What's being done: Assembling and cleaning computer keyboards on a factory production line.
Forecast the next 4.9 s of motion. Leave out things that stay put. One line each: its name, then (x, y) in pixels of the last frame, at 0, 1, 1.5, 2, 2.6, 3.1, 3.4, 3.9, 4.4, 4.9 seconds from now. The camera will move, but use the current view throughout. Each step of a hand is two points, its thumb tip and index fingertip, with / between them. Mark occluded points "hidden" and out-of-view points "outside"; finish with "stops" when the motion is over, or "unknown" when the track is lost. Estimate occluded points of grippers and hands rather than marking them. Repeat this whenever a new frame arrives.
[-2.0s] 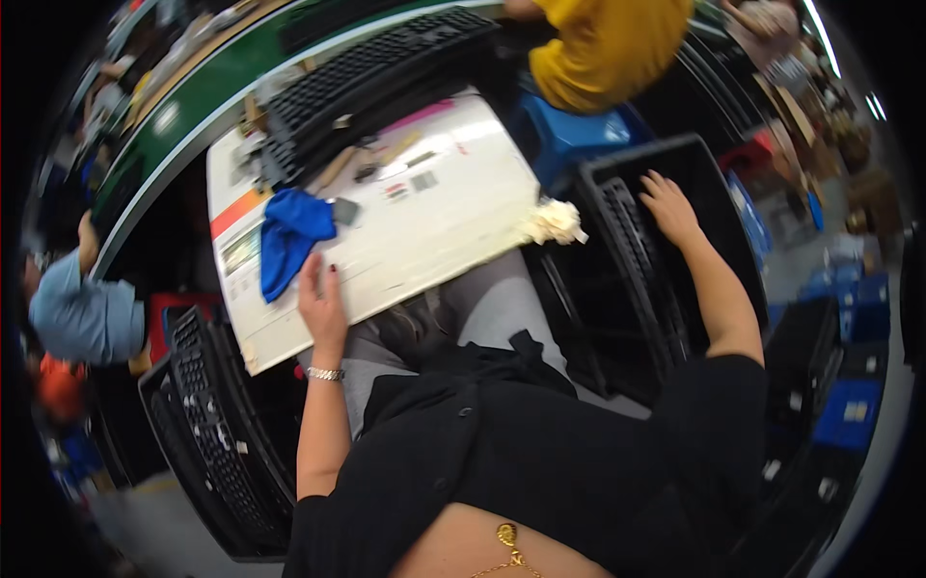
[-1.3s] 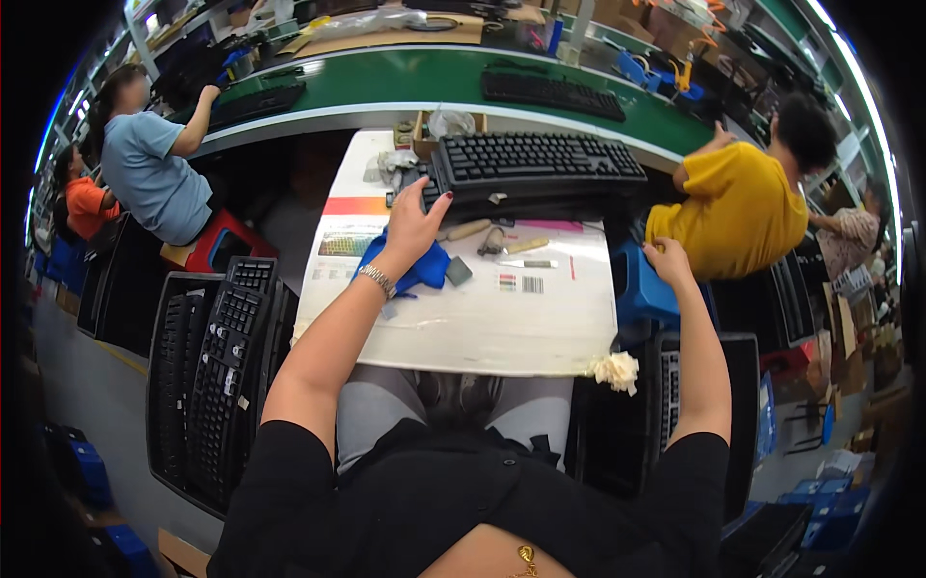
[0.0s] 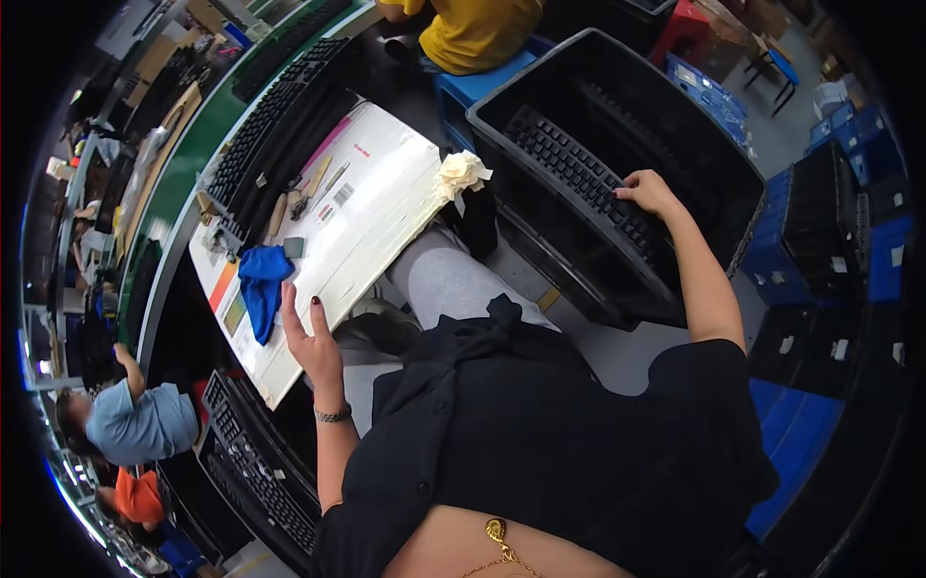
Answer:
black keyboard: (586, 181) (318, 91) (149, 343) (199, 336) (235, 297) (224, 304) (182, 229) (201, 94) (235, 76) (235, 76)
left hand: (312, 306)/(290, 288) (453, 198)/(469, 158) (315, 258)/(331, 227) (346, 303)/(354, 273) (343, 310)/(346, 280) (224, 361)/(228, 331) (146, 277)/(155, 258) (223, 100)/(237, 99) (259, 50)/(272, 58) (282, 133)/(295, 132)
right hand: (616, 193)/(628, 196) (534, 1)/(525, 10) (215, 102)/(246, 123) (241, 191)/(268, 200) (329, 137)/(323, 150) (389, 197)/(390, 205) (222, 61)/(223, 62) (315, 61)/(303, 58) (619, 128)/(624, 128) (604, 192)/(613, 189)

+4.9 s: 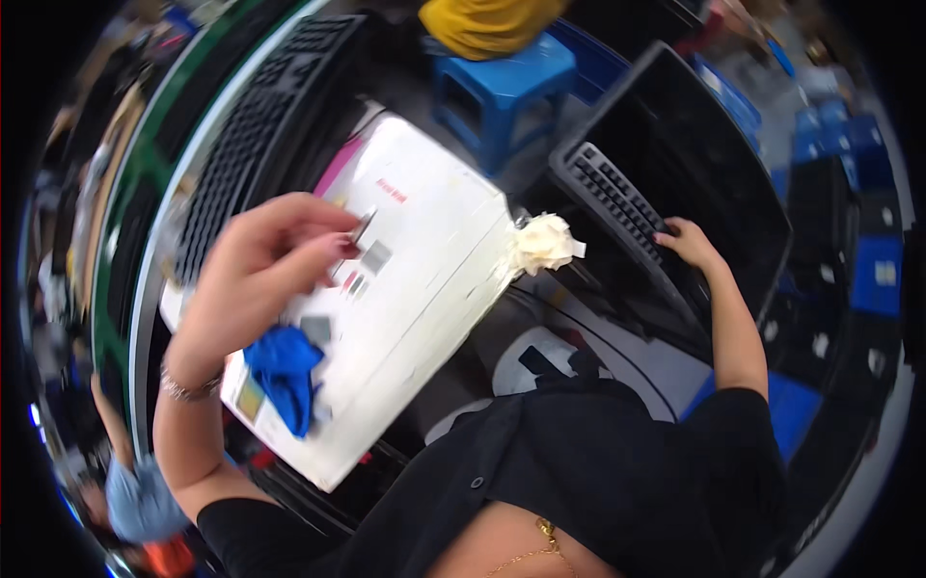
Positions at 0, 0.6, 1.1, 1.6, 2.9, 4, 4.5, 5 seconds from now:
black keyboard with logo: (258, 137) (258, 137) (258, 137) (267, 128) (242, 107) (406, 305) (398, 363) (400, 379)
left hand: (344, 245)/(359, 232) outside/(633, 557) (333, 357)/(331, 338) (210, 238)/(224, 262) (156, 223)/(167, 218) (284, 448)/(268, 420) (323, 482)/(307, 461) (334, 487)/(313, 468)
right hand: (658, 236)/(662, 228) (654, 220)/(662, 210) (653, 227)/(662, 216) (658, 239)/(666, 229) (658, 245)/(662, 235) (697, 237)/(679, 207) (578, 238)/(533, 240) (540, 266)/(505, 255)

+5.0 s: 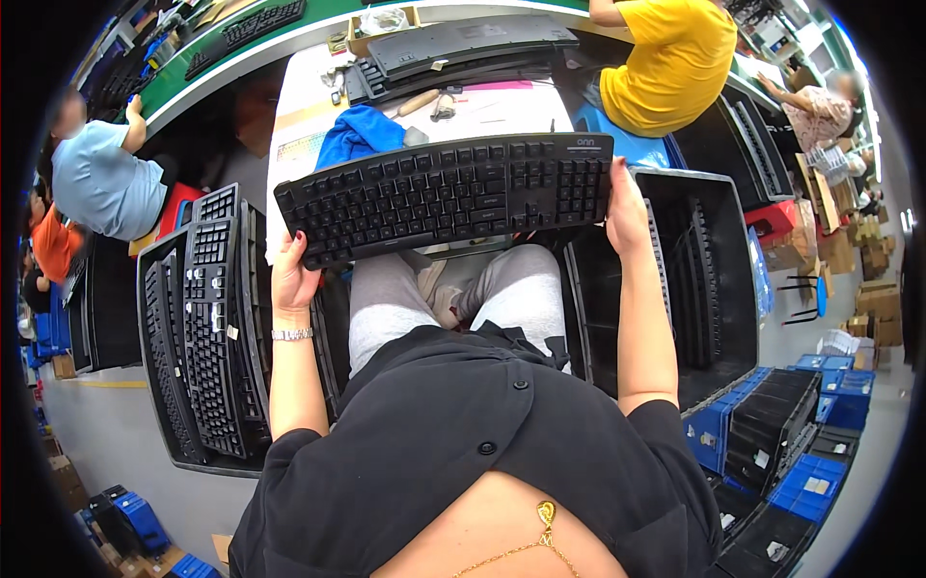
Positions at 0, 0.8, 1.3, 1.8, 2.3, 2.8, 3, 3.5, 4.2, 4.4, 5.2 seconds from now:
black keyboard with logo: (449, 195) (446, 177) (445, 158) (448, 151) (452, 155) (454, 149) (450, 154) stops
left hand: (301, 240)/(304, 210) (311, 202)/(323, 183) (321, 171)/(334, 180) (311, 164)/(323, 175) (308, 167)/(321, 180) (309, 166)/(322, 179) (311, 169)/(323, 175) (313, 169)/(320, 176) (320, 170)/(324, 185) stops
right hand: (609, 161)/(586, 157) (600, 134)/(587, 152) (578, 143)/(568, 140) (562, 144)/(556, 147) (557, 144)/(556, 147) (557, 145)/(556, 148) (561, 147)/(559, 149) (560, 142)/(556, 147) (567, 149)/(560, 150) (563, 148)/(557, 149) (560, 153)/(558, 152)

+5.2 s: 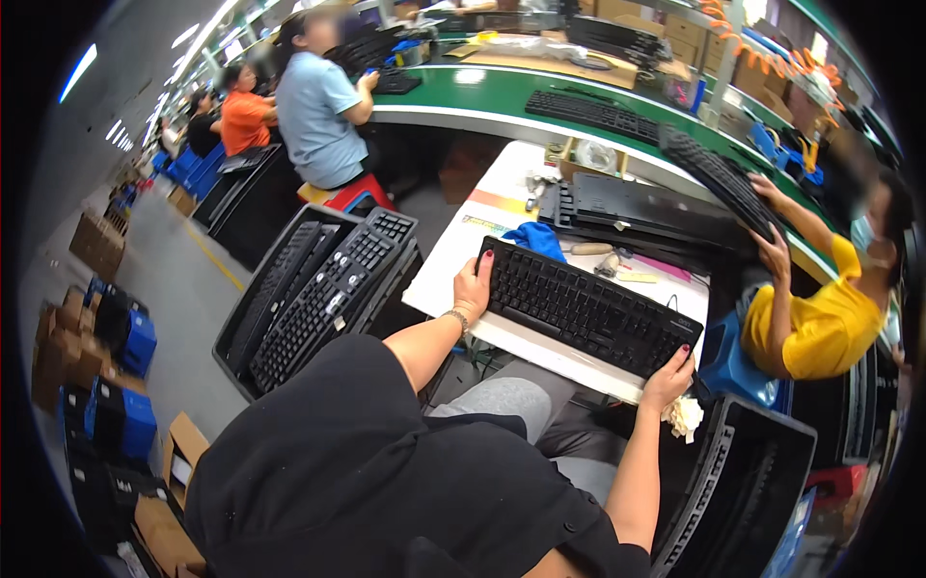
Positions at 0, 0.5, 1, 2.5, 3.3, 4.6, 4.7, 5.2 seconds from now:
black keyboard with logo: (586, 308) (587, 306) (584, 303) (585, 303) (580, 314) (528, 340) (536, 344) (557, 353)
small piece of masking tape: hidden hidden hidden hidden hidden (591, 343) (652, 353) (697, 456)
left hand: (483, 257)/(482, 270) (481, 253)/(487, 259) (477, 254)/(485, 261) (488, 259)/(490, 263) (502, 271)/(496, 265) (489, 346)/(478, 310) (487, 346)/(477, 310) (474, 334)/(477, 308)
right hand: (680, 349)/(680, 347) (681, 346)/(686, 346) (679, 345)/(683, 344) (688, 350)/(689, 347) (705, 350)/(708, 344) (602, 357)/(595, 346) (663, 369)/(659, 357) (706, 465)/(706, 457)

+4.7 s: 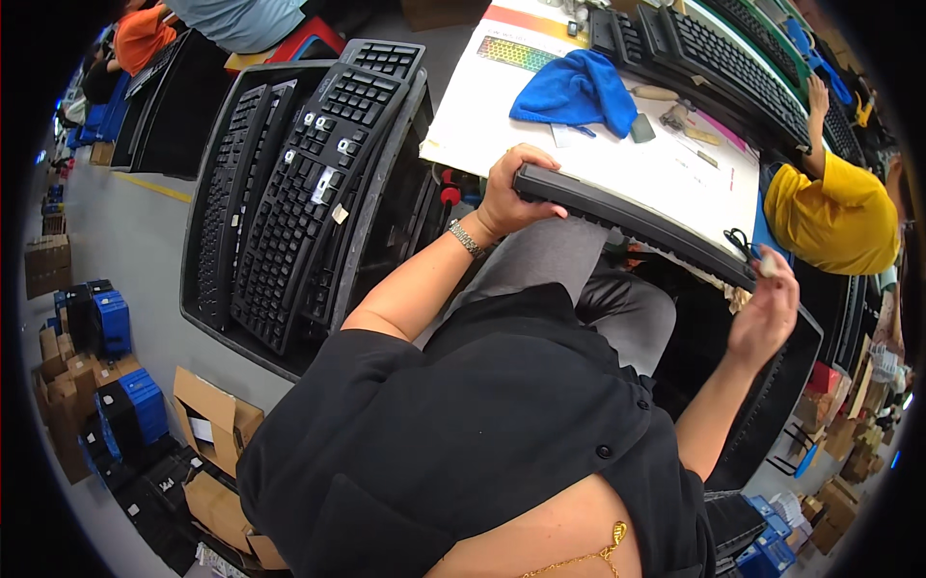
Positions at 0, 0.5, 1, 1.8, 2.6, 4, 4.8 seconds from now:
black keyboard with logo: (637, 224) (653, 233) (659, 219) (660, 211) (660, 205) (647, 203) (656, 201)
small grey sanding block: (642, 129) (642, 129) (642, 129) (642, 129) (642, 129) (642, 129) (706, 139)
small piece of masking tape: (765, 264) (756, 354) (753, 303) hidden hidden hidden hidden
left hand: (569, 220)/(549, 170) (555, 206)/(544, 165) (546, 170)/(531, 144) (565, 155)/(548, 132) (546, 144)/(539, 126) (586, 187)/(553, 164) (589, 167)/(559, 150)
right hand: (774, 286)/(773, 273) (763, 365)/(763, 357) (756, 304)/(751, 307) (634, 353)/(629, 362) (653, 411)/(645, 405) (675, 141)/(676, 140) (709, 158)/(706, 123)

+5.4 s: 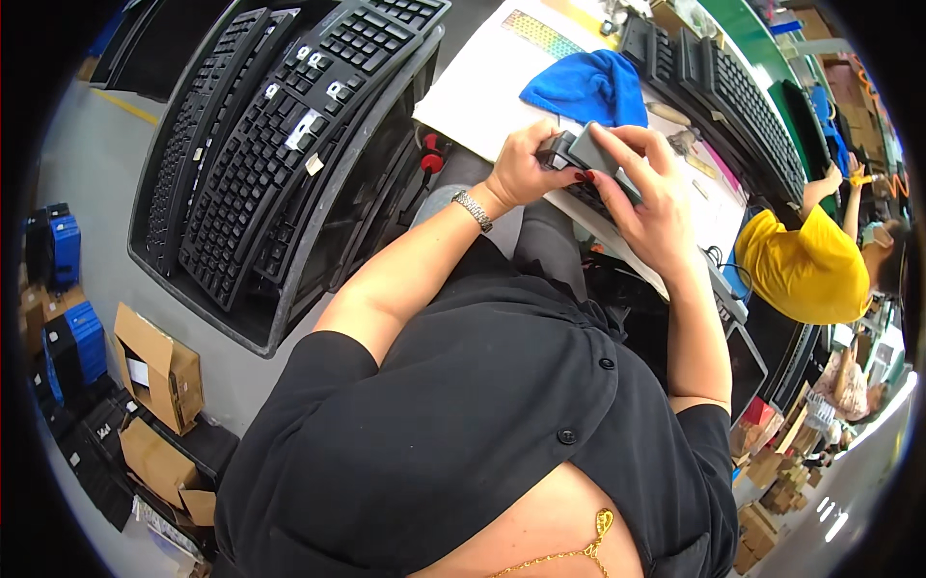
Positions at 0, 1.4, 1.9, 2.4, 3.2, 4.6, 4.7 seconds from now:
black keyboard with logo: (648, 224) (623, 209) (618, 204) (613, 203) (614, 203) (640, 212) (640, 207)
small grey sanding block: (593, 150) (608, 152) (601, 140) (599, 140) (609, 154) (668, 159) (667, 161)
right hand: (601, 179)/(598, 134) (606, 180)/(601, 144) (595, 166)/(588, 130) (601, 169)/(594, 133) (612, 186)/(606, 151) (672, 157)/(679, 153) (677, 141)/(688, 143)

